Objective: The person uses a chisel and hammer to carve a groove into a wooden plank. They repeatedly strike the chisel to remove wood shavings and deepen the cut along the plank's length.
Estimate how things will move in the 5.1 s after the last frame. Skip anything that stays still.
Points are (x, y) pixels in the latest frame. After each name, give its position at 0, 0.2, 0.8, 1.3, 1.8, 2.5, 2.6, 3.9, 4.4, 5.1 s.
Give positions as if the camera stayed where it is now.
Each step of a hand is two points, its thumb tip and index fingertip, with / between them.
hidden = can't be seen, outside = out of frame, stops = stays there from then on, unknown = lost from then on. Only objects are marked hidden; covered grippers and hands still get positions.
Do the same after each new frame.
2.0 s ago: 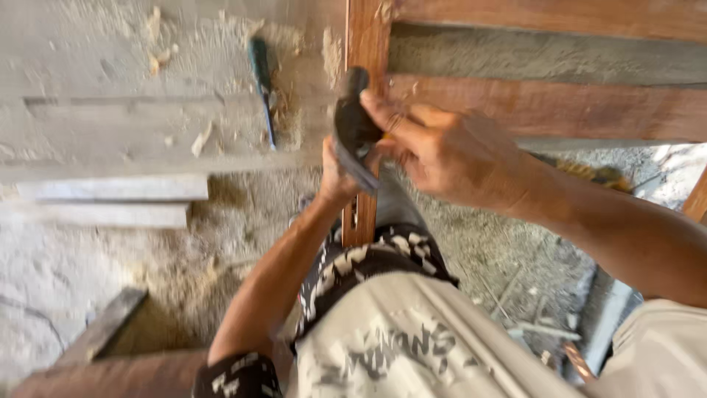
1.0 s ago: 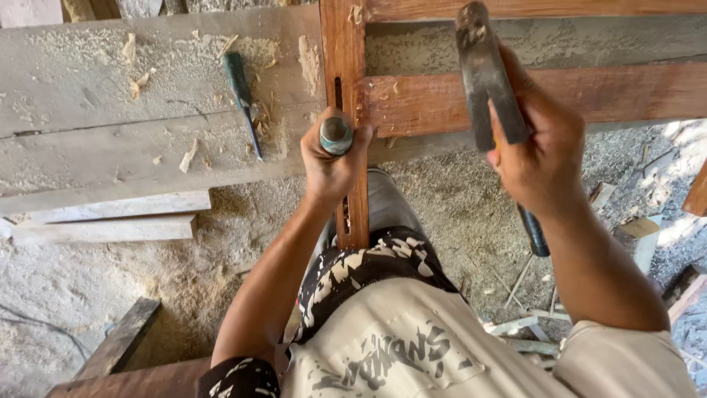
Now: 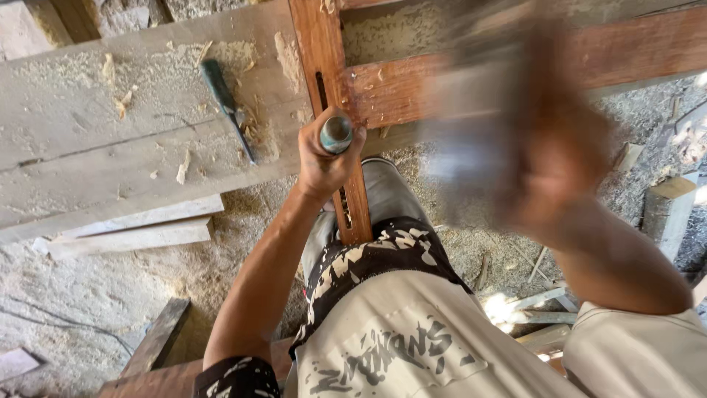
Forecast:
claw hammer with yellow and black handle: (481, 111) (339, 124) (458, 102) (460, 103) (401, 122) (301, 126) (285, 91) (445, 95) (485, 102) (367, 59)
chisel with teal metal-capped handle: (336, 134) (340, 171) (353, 283) (305, 156) (325, 145) (332, 130) (316, 136) (322, 145) (345, 117) (345, 108)
left hand: (361, 135)/(353, 137) (363, 142)/(355, 121) (376, 244)/(366, 249) (338, 152)/(326, 153) (349, 150)/(340, 149) (350, 119)/(342, 113) (352, 122)/(343, 114) (359, 132)/(345, 145) (369, 116)/(362, 121) (371, 125)/(368, 123)
right hand: (420, 131)/(406, 74) (372, 141)/(360, 81) (475, 118)/(463, 72) (468, 123)/(465, 75) (432, 145)/(423, 90) (319, 140)/(284, 83) (331, 105)/(303, 65) (462, 116)/(452, 68) (438, 122)/(434, 54) (402, 90)/(391, 38)

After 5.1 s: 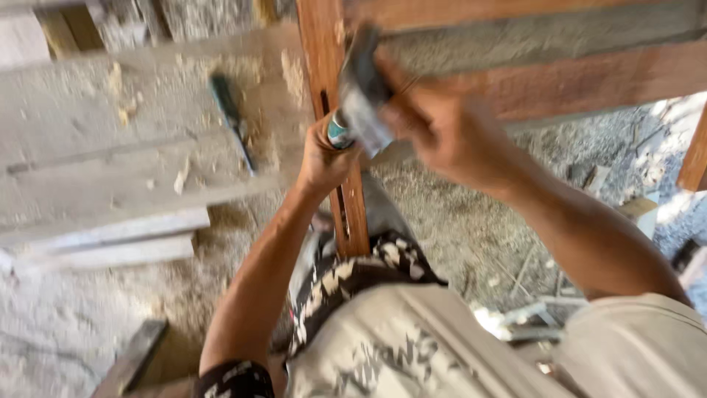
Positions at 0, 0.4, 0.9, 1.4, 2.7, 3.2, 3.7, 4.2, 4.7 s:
claw hammer with yellow and black handle: (365, 86) (448, 101) (457, 106) (429, 122) (316, 71) (435, 90) (425, 105) (393, 122) (360, 119)
chisel with teal metal-capped handle: (339, 132) (336, 152) (321, 149) (324, 143) hidden (328, 151) (307, 128) (323, 138) (333, 123)
left hand: (364, 148)/(361, 146) (362, 158)/(361, 161) (355, 150)/(344, 154) (353, 147)/(341, 150) (343, 108)/(340, 106) (347, 150)/(341, 152) (337, 135)/(326, 138) (347, 140)/(337, 143) (354, 137)/(353, 121)
right hand: (397, 115)/(386, 68) (461, 122)/(452, 77) (472, 128)/(466, 83) (458, 147)/(450, 107) (358, 87)/(329, 40) (447, 104)/(426, 84) (440, 123)/(424, 78) (430, 138)/(420, 77) (344, 142)/(322, 88)

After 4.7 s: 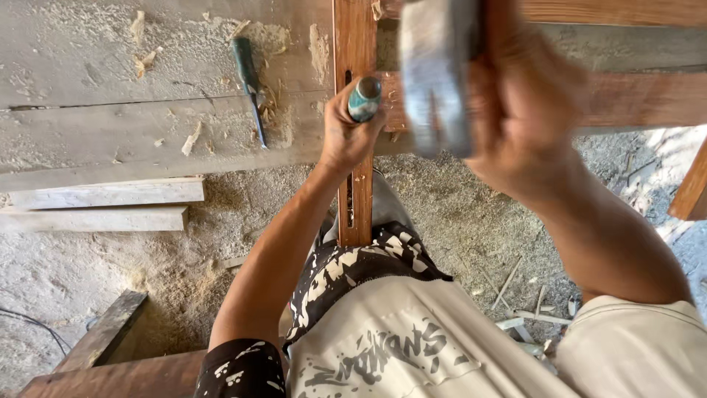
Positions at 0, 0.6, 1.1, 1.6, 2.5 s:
claw hammer with yellow and black handle: (440, 72) (476, 86) (430, 108) (408, 97) (446, 138)
chisel with teal metal-capped handle: (363, 99) (400, 186) (376, 206) (329, 231) (287, 284)
left hand: (382, 118)/(384, 101) (414, 184)/(404, 178) (365, 215)/(359, 204) (324, 236)/(316, 233) (276, 290)/(273, 276)
right hand: (396, 106)/(390, 44) (469, 101)/(466, 76) (423, 110)/(432, 92) (403, 91)/(415, 62) (296, 279)/(290, 256)

